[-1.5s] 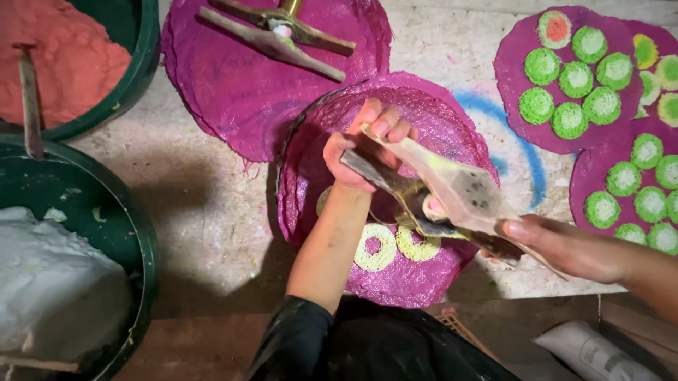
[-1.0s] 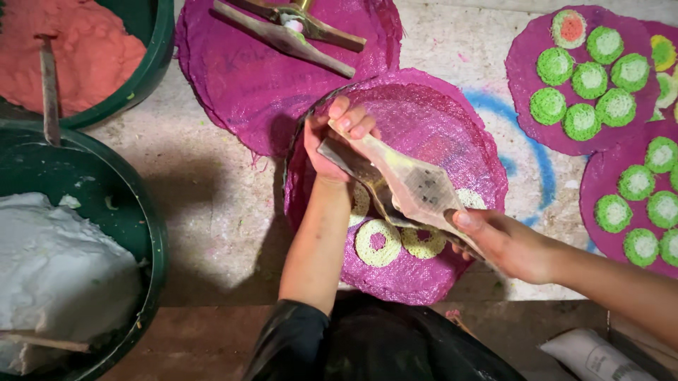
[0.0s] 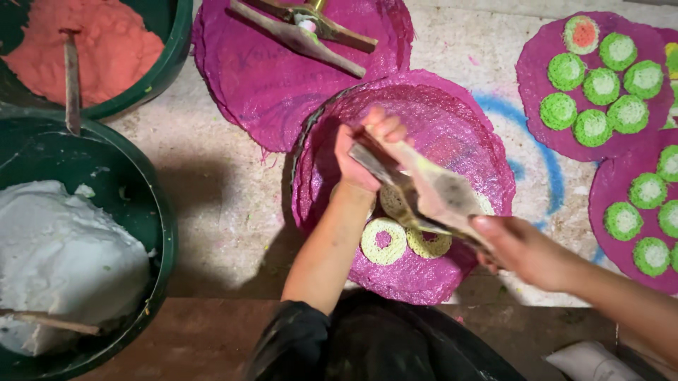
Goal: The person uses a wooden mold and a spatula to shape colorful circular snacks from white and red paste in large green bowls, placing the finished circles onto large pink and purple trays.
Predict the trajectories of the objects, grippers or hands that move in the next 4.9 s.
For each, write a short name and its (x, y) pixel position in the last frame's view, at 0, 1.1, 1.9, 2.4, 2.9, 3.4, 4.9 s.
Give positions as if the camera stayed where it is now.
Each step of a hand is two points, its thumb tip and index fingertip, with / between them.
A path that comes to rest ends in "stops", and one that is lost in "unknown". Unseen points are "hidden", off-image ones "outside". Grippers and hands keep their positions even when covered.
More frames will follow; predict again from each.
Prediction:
wooden press with wide brass nozzle: (429, 196) (643, 232) (613, 235) (552, 211) (508, 179) (473, 163) (621, 179)
thin ring mold: hidden (448, 164) (455, 170) (455, 170) (455, 170) hidden (434, 133)
left hand: (346, 120)/(367, 126) (447, 190)/(449, 130) (409, 245)/(417, 225) (440, 202)/(444, 187) (427, 81)/(444, 108) (403, 91)/(415, 103) (428, 168)/(428, 106)
right hand: (478, 220)/(483, 256) outside/(573, 262) (658, 311)/(550, 262) (610, 266)/(532, 257) (549, 193)/(537, 238) (519, 181)/(514, 210) (676, 233)/(579, 224)

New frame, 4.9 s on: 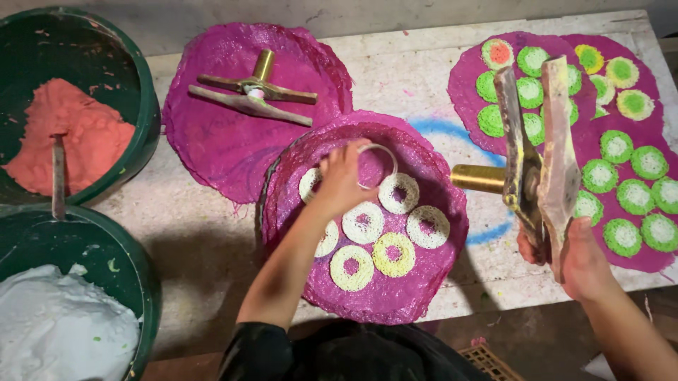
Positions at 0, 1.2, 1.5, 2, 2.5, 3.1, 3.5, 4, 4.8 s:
wooden press with wide brass nozzle: (540, 178) (327, 152) (319, 150) (384, 129) (519, 185) (579, 221) (584, 223) (576, 222) (546, 211)
thin ring mold: (375, 166) (353, 172) (353, 172) (353, 172) (363, 167) (364, 167) (365, 165) (364, 167) (354, 165)
left hand: (379, 197)/(367, 144) (295, 112)/(304, 126) (279, 105)/(285, 120) (332, 104)/(357, 107) (382, 174)/(381, 168) (372, 160)/(372, 158) (364, 169)/(378, 160) (350, 179)/(361, 172) (362, 191)/(334, 134)
right hand: (593, 219)/(523, 226) (391, 155)/(411, 167) (373, 155)/(387, 169) (456, 138)/(455, 157) (531, 221)/(485, 229) (565, 255)/(518, 252) (566, 257)/(520, 253) (559, 255)/(513, 254) (537, 238)/(495, 240)

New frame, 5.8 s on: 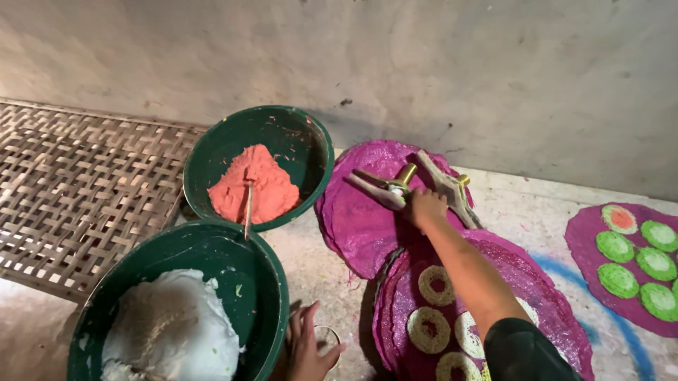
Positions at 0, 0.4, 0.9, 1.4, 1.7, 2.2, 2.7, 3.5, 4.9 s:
wooden press with narrow brass nozzle: (392, 192) (413, 228) (456, 254) (448, 253) (449, 280) (443, 287) (477, 336) (495, 312) outside
thin ring mold: (321, 347) (318, 340) (314, 332) stops
left hand: (342, 347)/(317, 298) (325, 212)/(357, 191) (385, 199)/(402, 212) (382, 200)/(398, 214) (375, 225)/(386, 237) (367, 237)/(379, 251) (402, 277)/(409, 290) (430, 261)/(437, 275) outside
right hand: (403, 208)/(416, 186) (449, 253)/(447, 262) (489, 270)/(499, 301) (477, 272)/(479, 287) (485, 297)/(490, 331) (467, 305)/(473, 319) (525, 360)/(525, 380) (552, 348)/(547, 370) outside

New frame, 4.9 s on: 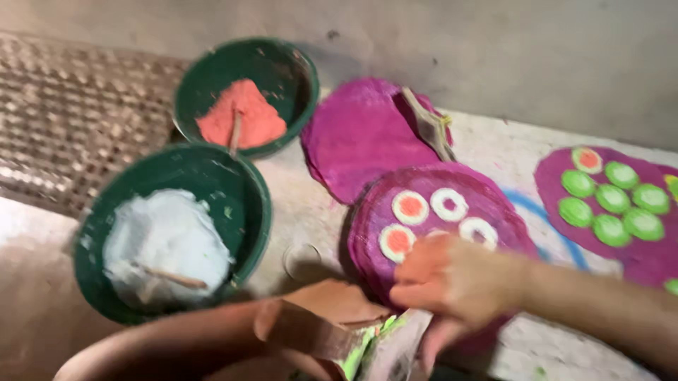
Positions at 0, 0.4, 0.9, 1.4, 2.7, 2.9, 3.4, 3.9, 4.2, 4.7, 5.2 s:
wooden press with narrow brass nozzle: (371, 341) (181, 238) (158, 91) (171, 86) (186, 92) (187, 87) (187, 96) (190, 77) (206, 77) (212, 101) (214, 99)
wooden spatula with red paste: (235, 132) (235, 132) (235, 132) (249, 73) (237, 74) (225, 71) (250, 90) (259, 115) (243, 116) (271, 87) (286, 81)
left hand: (373, 338)/(375, 328) (175, 247)/(199, 240) (171, 115)/(173, 114) (188, 96)/(184, 93) (202, 104)/(187, 80) (200, 99)/(199, 93) (200, 110)/(190, 96) (204, 93)/(185, 62) (220, 92)/(198, 64) (225, 111)/(221, 96) (218, 111)/(217, 96)
right hand: (422, 366)/(418, 302) (273, 260)/(287, 243) (211, 88)/(223, 75) (258, 77)/(258, 76) (238, 66)/(226, 59) (235, 62)/(220, 58) (244, 90)/(233, 83) (257, 120)/(249, 103) (237, 117)/(225, 95) (227, 94)/(227, 92) (233, 89)/(228, 84)

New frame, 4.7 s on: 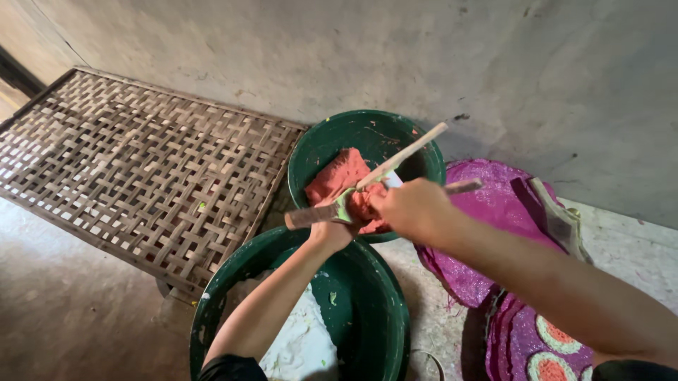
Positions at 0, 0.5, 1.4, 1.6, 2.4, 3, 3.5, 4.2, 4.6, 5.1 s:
wooden press with narrow brass nozzle: (352, 201) (357, 201) (355, 170) (347, 158) (311, 132) (504, 296) outside outside outside outside
wooden spatula with red paste: (424, 194) (456, 197) (443, 189) (398, 169) (384, 206) (373, 219) stops
left hand: (366, 215)/(362, 195) (361, 215)/(359, 197) (354, 177)/(348, 161) (351, 173)/(346, 149) (324, 144)/(307, 138) (456, 326)/(455, 276) outside outside (649, 372)/outside outside
right hand: (391, 209)/(387, 204) (415, 215)/(406, 207) (423, 189)/(412, 188) (416, 190)/(403, 167) (389, 213)/(380, 201) (631, 300)/(588, 230) outside outside outside outside

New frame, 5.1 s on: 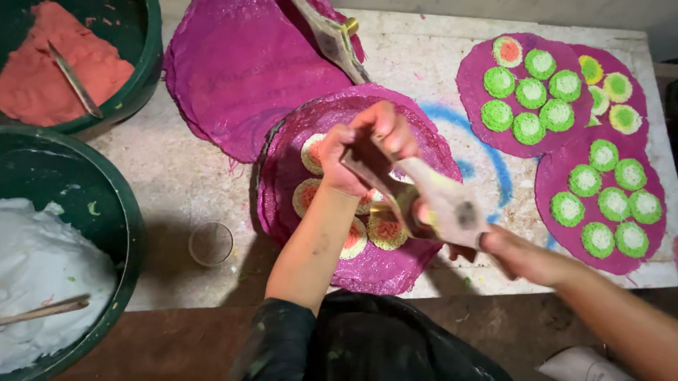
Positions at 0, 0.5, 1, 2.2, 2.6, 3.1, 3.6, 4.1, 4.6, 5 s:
wooden press with narrow brass nozzle: (436, 206) (459, 195) (465, 176) (391, 121) (382, 112) (246, 50) (239, 69) stops
left hand: (350, 134)/(370, 142) (400, 121)/(414, 130) (400, 92)/(417, 96) (306, 43)/(323, 55) (300, 31)/(318, 44) (133, 194)/(158, 190) (268, 217)/(259, 197) (290, 193)/(290, 175) (291, 190)/(287, 170) (294, 185)/(293, 183)
right hand: (473, 231)/(450, 237) (498, 225)/(491, 249) (508, 203)/(482, 231) (419, 134)/(417, 155) (409, 125)/(407, 134) (277, 89)/(296, 79) (244, 119)/(243, 88) (444, 179)/(454, 164) (446, 174)/(450, 169) (451, 172)/(453, 168)

